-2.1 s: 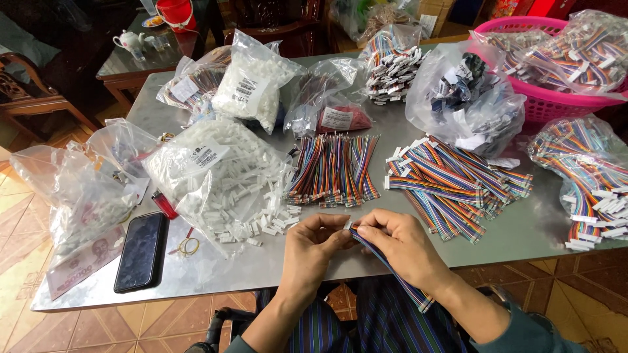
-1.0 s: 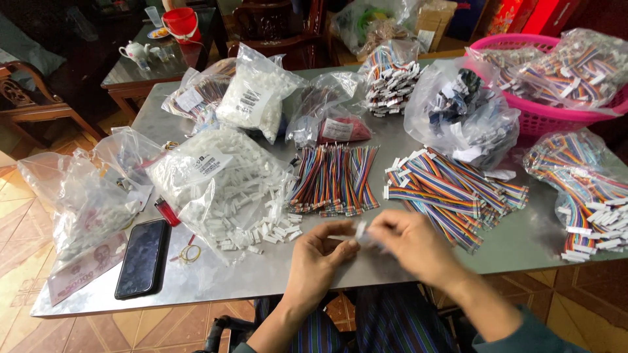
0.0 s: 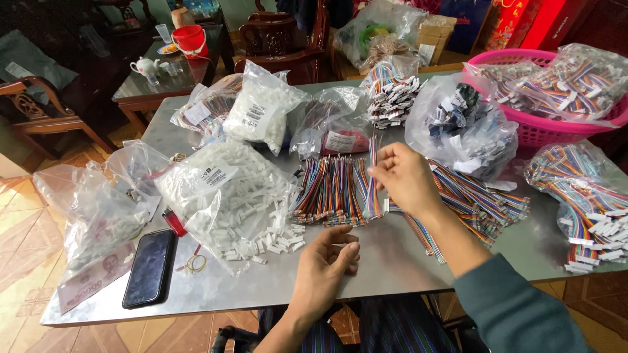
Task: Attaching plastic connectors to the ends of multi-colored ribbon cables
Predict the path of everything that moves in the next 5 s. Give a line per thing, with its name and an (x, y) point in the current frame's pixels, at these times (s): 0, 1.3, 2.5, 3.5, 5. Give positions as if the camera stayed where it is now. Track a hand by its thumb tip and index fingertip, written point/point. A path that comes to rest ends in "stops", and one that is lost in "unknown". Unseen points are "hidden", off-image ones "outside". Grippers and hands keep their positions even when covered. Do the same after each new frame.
rainbow ribbon cable: (374, 176) (362, 230) (383, 275) (381, 287) (390, 257)
left hand: (355, 245)/(354, 231) (359, 264)/(358, 272) (367, 296)/(364, 299) (352, 254)/(347, 266) (341, 248)/(342, 242)
right hand: (370, 170)/(377, 163) (358, 255)/(357, 255) (373, 245)/(373, 250) (352, 264)/(351, 272) (365, 249)/(362, 256)

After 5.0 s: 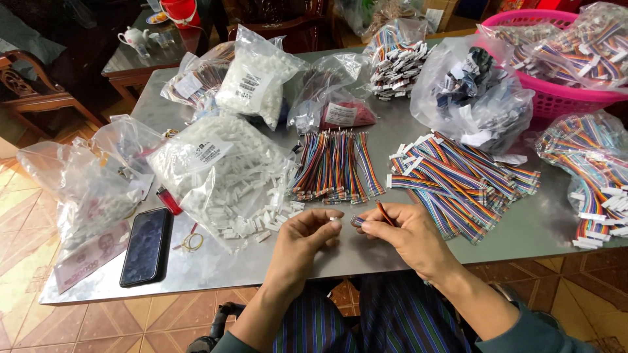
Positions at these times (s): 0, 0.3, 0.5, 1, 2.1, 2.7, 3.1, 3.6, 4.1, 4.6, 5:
rainbow ribbon cable: (391, 233) (388, 231) (385, 232) (385, 235) (387, 230) (382, 232) (384, 231) (383, 235) (374, 235) (393, 238) (357, 205)
small white plastic connector: (334, 220) (337, 213) (341, 218) (344, 220) (351, 224) (348, 226) (351, 224) (348, 223) (350, 219) (381, 185) (335, 156)
left hand: (340, 224)/(341, 218) (339, 218)/(341, 211) (338, 216)/(345, 206) (341, 217)/(348, 208) (346, 230)/(351, 213) (346, 234)/(349, 218) (347, 233)/(349, 217) (345, 228)/(348, 217) (349, 221)/(352, 235) (391, 263)/(383, 260) (371, 245)/(365, 255)
right hand: (364, 225)/(361, 232) (359, 228)/(360, 238) (356, 229)/(357, 240) (355, 230)/(358, 241) (366, 229)/(372, 243) (356, 232)/(357, 241) (356, 231)/(358, 238) (356, 231)/(363, 243) (357, 229)/(356, 238) (382, 200)/(376, 203) (359, 234)/(359, 238)

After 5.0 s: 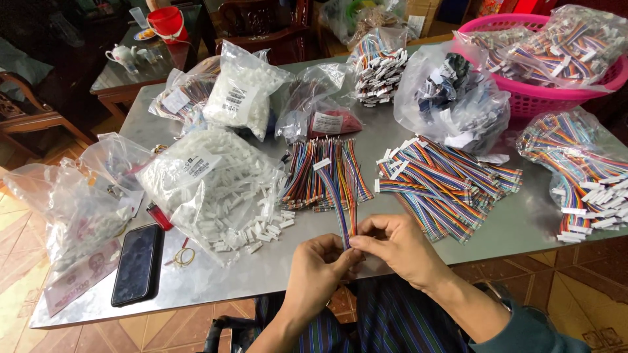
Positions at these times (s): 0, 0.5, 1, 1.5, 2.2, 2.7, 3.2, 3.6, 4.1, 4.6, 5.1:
rainbow ribbon cable: (345, 211) (372, 248) (359, 285) (363, 270) (372, 274) (375, 276) (374, 278) (375, 279) (377, 276) (353, 282) (358, 288)
small white plastic connector: (322, 164) (358, 195) (348, 211) (337, 227) (335, 233) (338, 233) (338, 230) (340, 232) (338, 231) (331, 230) (333, 231)
left hand: (361, 250)/(356, 260) (393, 290)/(379, 300) (344, 233)/(340, 240) (340, 233)/(339, 227) (332, 230)/(337, 225) (335, 232)/(340, 226) (340, 236)/(339, 226) stops
right hand: (349, 240)/(350, 244) (369, 213)/(370, 214) (341, 247)/(348, 257) (348, 230)/(344, 235) (349, 232)/(347, 238) (351, 230)/(353, 241) (351, 232)/(352, 244) (350, 235)/(355, 246) (350, 233)/(353, 243) (345, 235)/(348, 246) (347, 236)/(353, 247)

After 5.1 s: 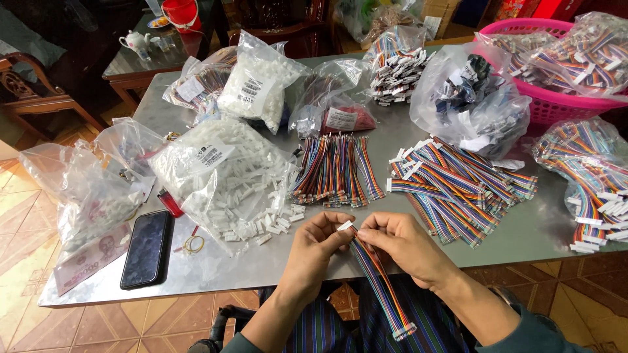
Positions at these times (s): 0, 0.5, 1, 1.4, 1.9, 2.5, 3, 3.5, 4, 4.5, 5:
rainbow ribbon cable: (381, 280) (379, 280) (361, 281) (369, 283) (419, 192) stops
rainbow ribbon cable: (369, 169) (369, 169) (369, 169) (369, 169) (369, 169) (393, 154) (364, 228) (356, 213) (367, 215) (377, 233) (390, 262)
small white plastic connector: (345, 226) (345, 226) (343, 226) (344, 228) (396, 158) (397, 155) stops
left hand: (353, 230)/(352, 221) (353, 232)/(352, 222) (350, 231)/(350, 222) (353, 232)/(351, 224) (352, 227)/(351, 218) (352, 228)/(353, 222) (367, 248)/(368, 254) (359, 253)/(358, 264) (360, 256)/(361, 264) (365, 276)/(366, 286) (378, 305)/(376, 316)
right hand: (358, 231)/(364, 243) (356, 237)/(363, 244) (355, 238)/(357, 246) (356, 236)/(364, 248) (395, 163)/(400, 158) (383, 151)/(388, 146) (362, 214)/(369, 209) (357, 248)/(359, 254) (358, 247)/(358, 242) (355, 252)/(370, 262) (375, 228)/(380, 233)

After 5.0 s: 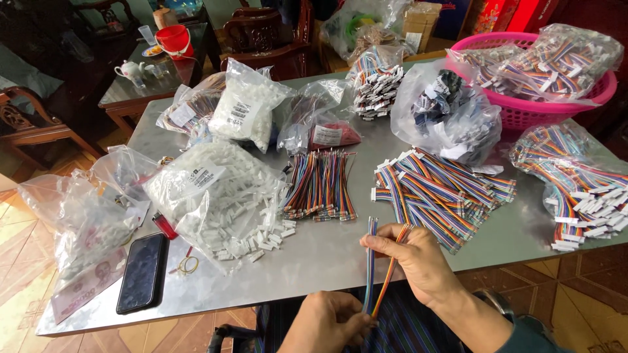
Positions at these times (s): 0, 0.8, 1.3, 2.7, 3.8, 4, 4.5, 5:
rainbow ribbon cable: (378, 272) (366, 291) (371, 297) (371, 244) (372, 246) stops
left hand: (371, 316)/(370, 327) (350, 254)/(346, 261) (350, 253)/(347, 258) (338, 246)/(336, 245) (332, 234)/(336, 229) (335, 235)/(338, 231) (336, 243)/(340, 233) (336, 244)/(340, 232)
right hand: (364, 240)/(369, 244) (345, 264)/(358, 277) (345, 269)/(353, 277) (351, 242)/(348, 251) (348, 245)/(348, 252) (350, 246)/(355, 257) (351, 246)/(362, 261) (351, 247)/(364, 261)

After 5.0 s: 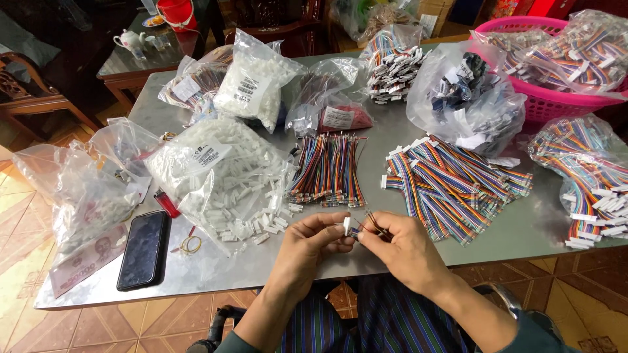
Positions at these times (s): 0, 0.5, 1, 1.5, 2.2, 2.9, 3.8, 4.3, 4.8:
rainbow ribbon cable: (386, 237) (388, 236) (385, 238) (388, 234) (386, 239) (381, 232) (374, 232) stops
left hand: (345, 229)/(348, 217) (345, 230)/(349, 217) (343, 232)/(348, 218) (347, 232)/(350, 220) (345, 230)/(345, 220) (345, 230)/(346, 216) (344, 220)/(346, 237) (348, 222)/(350, 237) (345, 222)/(343, 239)
right hand: (360, 234)/(373, 248) (363, 232)/(374, 246) (363, 232)/(370, 245) (361, 234)/(369, 243) (364, 230)/(364, 241) (357, 228)/(357, 240) stops

